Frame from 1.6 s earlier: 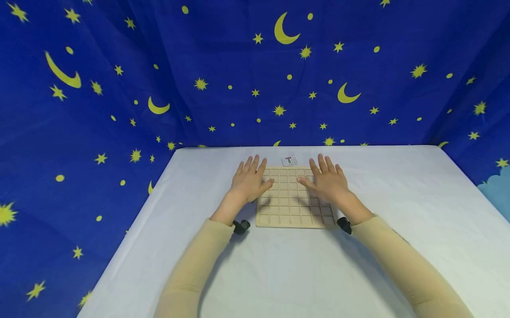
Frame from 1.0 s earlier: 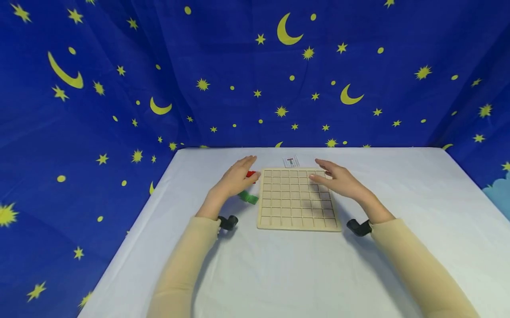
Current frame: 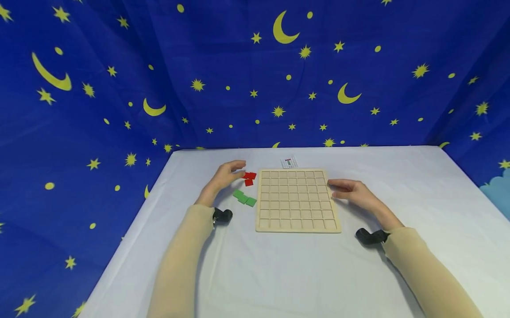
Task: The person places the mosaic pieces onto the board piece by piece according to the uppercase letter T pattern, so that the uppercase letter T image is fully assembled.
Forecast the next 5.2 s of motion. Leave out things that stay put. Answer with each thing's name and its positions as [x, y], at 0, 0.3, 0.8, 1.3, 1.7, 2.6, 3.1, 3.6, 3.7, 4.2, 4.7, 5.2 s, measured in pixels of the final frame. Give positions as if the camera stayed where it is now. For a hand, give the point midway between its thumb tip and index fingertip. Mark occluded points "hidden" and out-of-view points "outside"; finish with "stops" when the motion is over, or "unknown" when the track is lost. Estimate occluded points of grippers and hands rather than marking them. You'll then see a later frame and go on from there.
red square mosaic tile: [245, 176] [245, 176] [245, 175] [246, 171] [262, 163] [300, 167] [303, 173] [303, 180] stops
left hand: [243, 168] [241, 171] [242, 173] [243, 169] [259, 161] [299, 165] [300, 170] [302, 178] [302, 178] [302, 178] [301, 178] [297, 168]

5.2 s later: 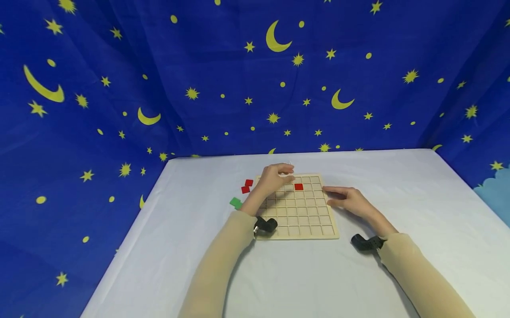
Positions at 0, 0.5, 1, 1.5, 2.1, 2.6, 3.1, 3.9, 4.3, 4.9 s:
red square mosaic tile: [249, 183] [249, 183] [249, 183] [249, 183] [249, 182] [248, 178] [258, 173] [286, 177] [290, 180] [289, 187]
left hand: [293, 173] [266, 163] [245, 171] [242, 178] [245, 180] [244, 176] [254, 170] [283, 174] [287, 178] [287, 184]

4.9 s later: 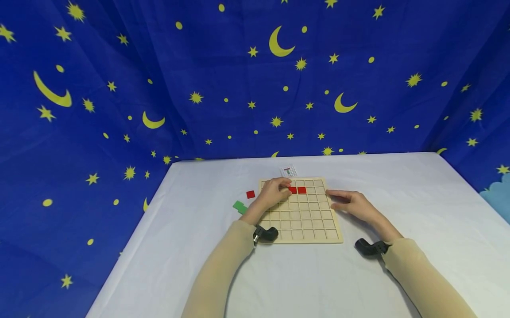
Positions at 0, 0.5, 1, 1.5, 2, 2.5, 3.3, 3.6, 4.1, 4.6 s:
red square mosaic tile: [250, 194] [250, 194] [250, 194] [250, 194] [250, 194] [250, 194] [253, 184] [264, 180] [283, 181] [284, 186]
left hand: [290, 187] [290, 187] [284, 178] [248, 171] [243, 187] [246, 192] [249, 182] [260, 178] [279, 179] [281, 184]

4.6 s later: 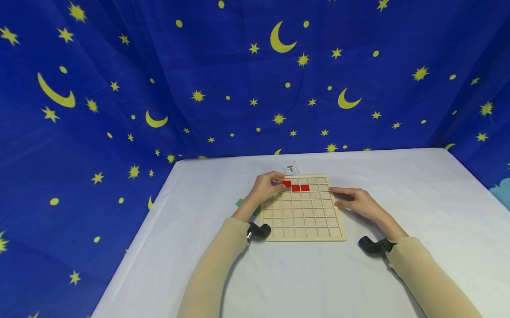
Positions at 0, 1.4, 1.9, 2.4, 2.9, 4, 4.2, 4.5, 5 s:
green square mosaic tile: [240, 202] [240, 202] [240, 202] [240, 202] [240, 202] [247, 190] [259, 186] [275, 184] [283, 189]
left hand: [283, 181] [273, 175] [252, 178] [238, 197] [237, 201] [244, 188] [256, 184] [272, 182] [289, 184]

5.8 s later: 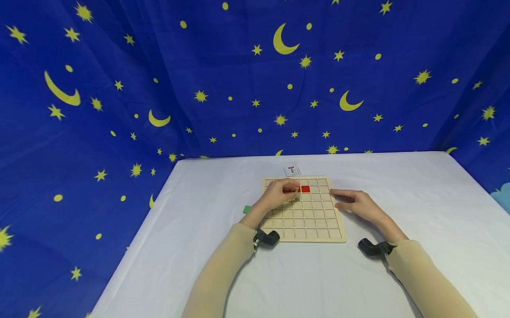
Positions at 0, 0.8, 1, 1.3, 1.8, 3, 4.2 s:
green square mosaic tile: [246, 209] [246, 209] [246, 209] [246, 209] [246, 209] [248, 209] [270, 190]
left hand: [298, 190] [297, 193] [296, 192] [283, 185] [247, 190] [245, 207] [269, 190]

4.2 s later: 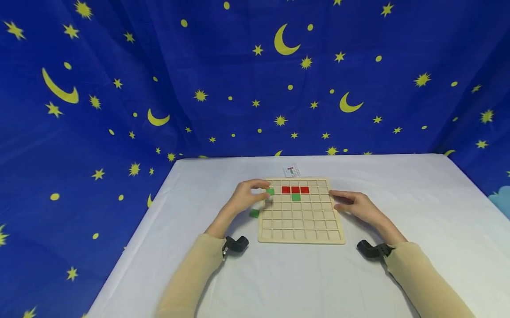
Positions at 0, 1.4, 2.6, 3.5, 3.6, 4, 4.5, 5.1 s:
green square mosaic tile: [270, 191] [297, 204] stops
green square mosaic tile: [254, 213] [254, 213] [254, 213] [254, 213] [254, 213] [254, 212] [252, 201] [275, 196]
left hand: [269, 190] [297, 203] [289, 196] [249, 206] [250, 209] [251, 211] [250, 200] [273, 194]

